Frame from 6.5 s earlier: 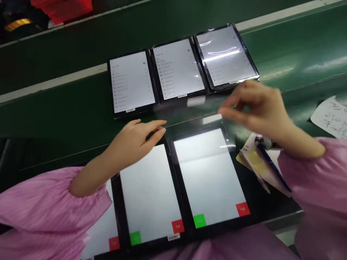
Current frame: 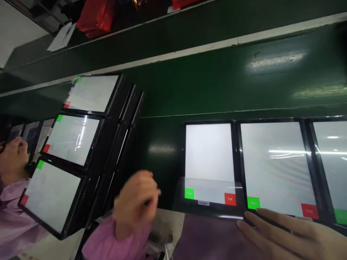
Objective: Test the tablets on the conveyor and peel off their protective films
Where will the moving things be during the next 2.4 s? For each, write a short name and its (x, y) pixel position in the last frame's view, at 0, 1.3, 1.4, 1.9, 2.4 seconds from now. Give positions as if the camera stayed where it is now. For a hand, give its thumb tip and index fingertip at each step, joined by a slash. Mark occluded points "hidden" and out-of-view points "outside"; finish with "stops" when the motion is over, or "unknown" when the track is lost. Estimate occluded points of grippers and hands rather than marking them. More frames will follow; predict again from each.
clear protective film: (209, 173) (215, 166) stops
left hand: (159, 188)/(167, 193) (184, 188)/(172, 165) (184, 188)/(172, 165) (250, 210)/(257, 196) (205, 197)/(210, 194)
right hand: (255, 259)/(236, 230) (295, 241)/(273, 215) (308, 240)/(288, 218) (324, 222)/(316, 209) outside

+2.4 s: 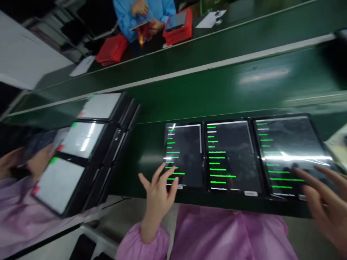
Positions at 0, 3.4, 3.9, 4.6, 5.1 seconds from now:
left hand: (174, 181)/(176, 177) (172, 197)/(174, 186) (169, 147)/(168, 140) (197, 139)/(198, 134) (167, 140)/(173, 136)
right hand: (306, 190)/(304, 171) (316, 218)/(318, 207) (281, 145)/(270, 133) (268, 136)/(266, 132) (265, 138)/(259, 133)

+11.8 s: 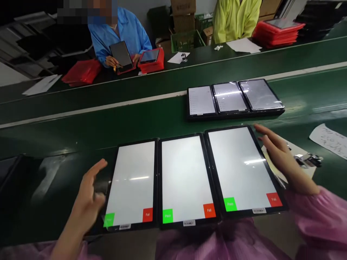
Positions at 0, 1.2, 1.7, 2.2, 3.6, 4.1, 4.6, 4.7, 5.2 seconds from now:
clear protective film: (242, 170) hidden (234, 175) (227, 157) (235, 171) stops
clear protective film: (186, 181) (186, 181) (186, 181) (186, 181) hidden (172, 187) (179, 165) (182, 133) (189, 98)

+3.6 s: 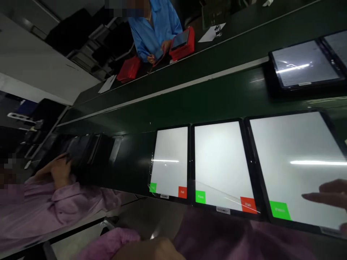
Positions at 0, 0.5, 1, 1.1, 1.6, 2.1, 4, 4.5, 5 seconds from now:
clear protective film: hidden (205, 172) (213, 152) (216, 119) (232, 73) (220, 84) (222, 160) stops
clear protective film: (170, 162) (170, 162) (170, 162) (170, 162) (170, 162) (170, 162) (156, 165) (165, 159) (174, 154)

